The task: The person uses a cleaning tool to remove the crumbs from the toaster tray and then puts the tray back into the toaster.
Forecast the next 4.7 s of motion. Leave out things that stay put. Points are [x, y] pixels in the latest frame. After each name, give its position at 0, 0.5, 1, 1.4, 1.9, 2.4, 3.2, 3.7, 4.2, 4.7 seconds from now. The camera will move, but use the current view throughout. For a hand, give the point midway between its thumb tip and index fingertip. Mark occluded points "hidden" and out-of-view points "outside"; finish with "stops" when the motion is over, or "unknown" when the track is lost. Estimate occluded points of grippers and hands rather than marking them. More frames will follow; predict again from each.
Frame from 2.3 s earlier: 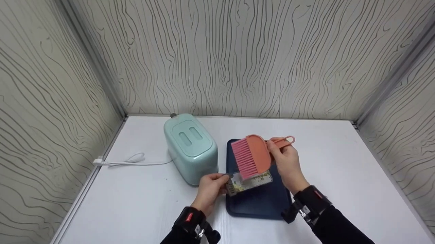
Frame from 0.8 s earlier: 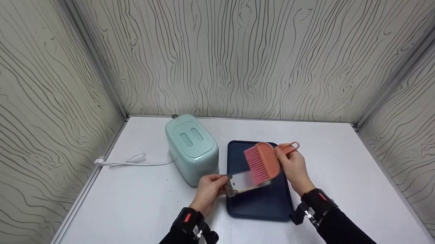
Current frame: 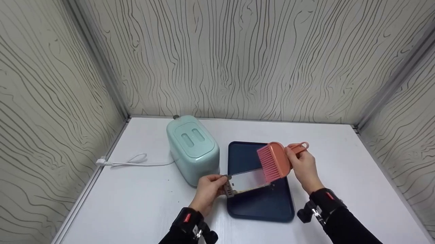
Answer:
orange hand brush with pink bristles: [278, 160] [281, 159] [272, 158] [256, 166] [249, 171] [250, 173] [269, 170] [278, 169] [281, 168] [277, 161]
metal toaster crumb tray: [247, 182] [247, 181] [246, 181] [236, 184] [230, 187] [231, 188] [242, 180] stops
right hand: [291, 153] [294, 153] [289, 151] [272, 157] [265, 162] [265, 164] [281, 162] [291, 162] [294, 162] [292, 157]

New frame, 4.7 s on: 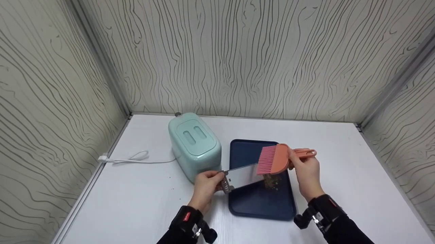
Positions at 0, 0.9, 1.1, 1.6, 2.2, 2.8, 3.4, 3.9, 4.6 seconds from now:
orange hand brush with pink bristles: [279, 159] [279, 166] [282, 169] [285, 170] [287, 163] [258, 157] [248, 159] [252, 161] [272, 158]
metal toaster crumb tray: [243, 176] [242, 176] [242, 176] [244, 176] [244, 176] [248, 182] [250, 182] [251, 184] [248, 182]
right hand: [294, 156] [295, 164] [298, 166] [300, 168] [302, 159] [274, 152] [264, 152] [266, 154] [285, 153]

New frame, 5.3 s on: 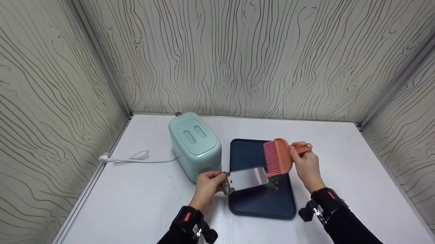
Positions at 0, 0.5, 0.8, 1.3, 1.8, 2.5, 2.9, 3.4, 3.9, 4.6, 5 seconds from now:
orange hand brush with pink bristles: [281, 156] [280, 152] [263, 157] [250, 164] [252, 166] [266, 162] [277, 161] [281, 161] [284, 160] [264, 160] [253, 168]
metal toaster crumb tray: [246, 180] [247, 179] [246, 182] [249, 185] [248, 186] [244, 180] [245, 179] [246, 178] [245, 177] [241, 178] [231, 182]
right hand: [295, 152] [295, 148] [280, 150] [267, 155] [267, 158] [281, 155] [290, 155] [295, 155] [298, 155] [282, 152] [269, 159]

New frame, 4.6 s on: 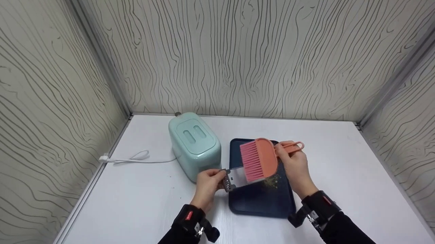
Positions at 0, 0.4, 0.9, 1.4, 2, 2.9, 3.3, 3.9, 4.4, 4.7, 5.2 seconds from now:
orange hand brush with pink bristles: [264, 159] [252, 167] [250, 171] [257, 170] [272, 167] [281, 167] [283, 166] [284, 162] [281, 159] [277, 156] [275, 162]
metal toaster crumb tray: [241, 178] [230, 182] [229, 183] [234, 179] [242, 177] stops
right hand: [281, 151] [268, 158] [266, 162] [273, 161] [286, 159] [295, 160] [297, 161] [299, 158] [299, 157] [296, 157] [293, 161]

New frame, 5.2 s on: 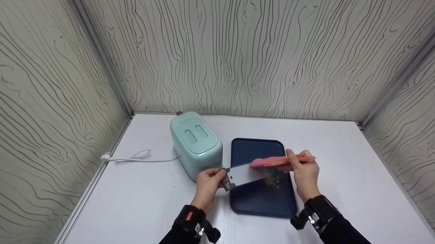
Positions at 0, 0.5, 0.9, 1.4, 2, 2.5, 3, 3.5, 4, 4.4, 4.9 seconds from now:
orange hand brush with pink bristles: [277, 161] [278, 164] [280, 169] [282, 172] [286, 172] [293, 161] [278, 152] [253, 158] [247, 159] [253, 160] [266, 159]
metal toaster crumb tray: [245, 175] [243, 173] [242, 172] [242, 172] [242, 171] [243, 173] [246, 177] [249, 181] stops
right hand: [295, 160] [296, 165] [299, 167] [300, 170] [303, 170] [310, 160] [296, 149] [270, 151] [264, 153] [267, 153] [279, 154]

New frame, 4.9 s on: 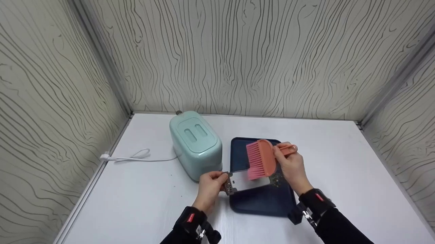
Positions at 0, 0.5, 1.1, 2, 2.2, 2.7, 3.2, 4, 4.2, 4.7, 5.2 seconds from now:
orange hand brush with pink bristles: [265, 158] [275, 158] [279, 157] [275, 152] [265, 153] [248, 160] [246, 163] [259, 162] [265, 161] [276, 161] [280, 161]
right hand: [278, 153] [287, 154] [292, 155] [290, 149] [282, 149] [265, 154] [261, 156] [272, 156] [278, 156] [289, 157] [293, 156]

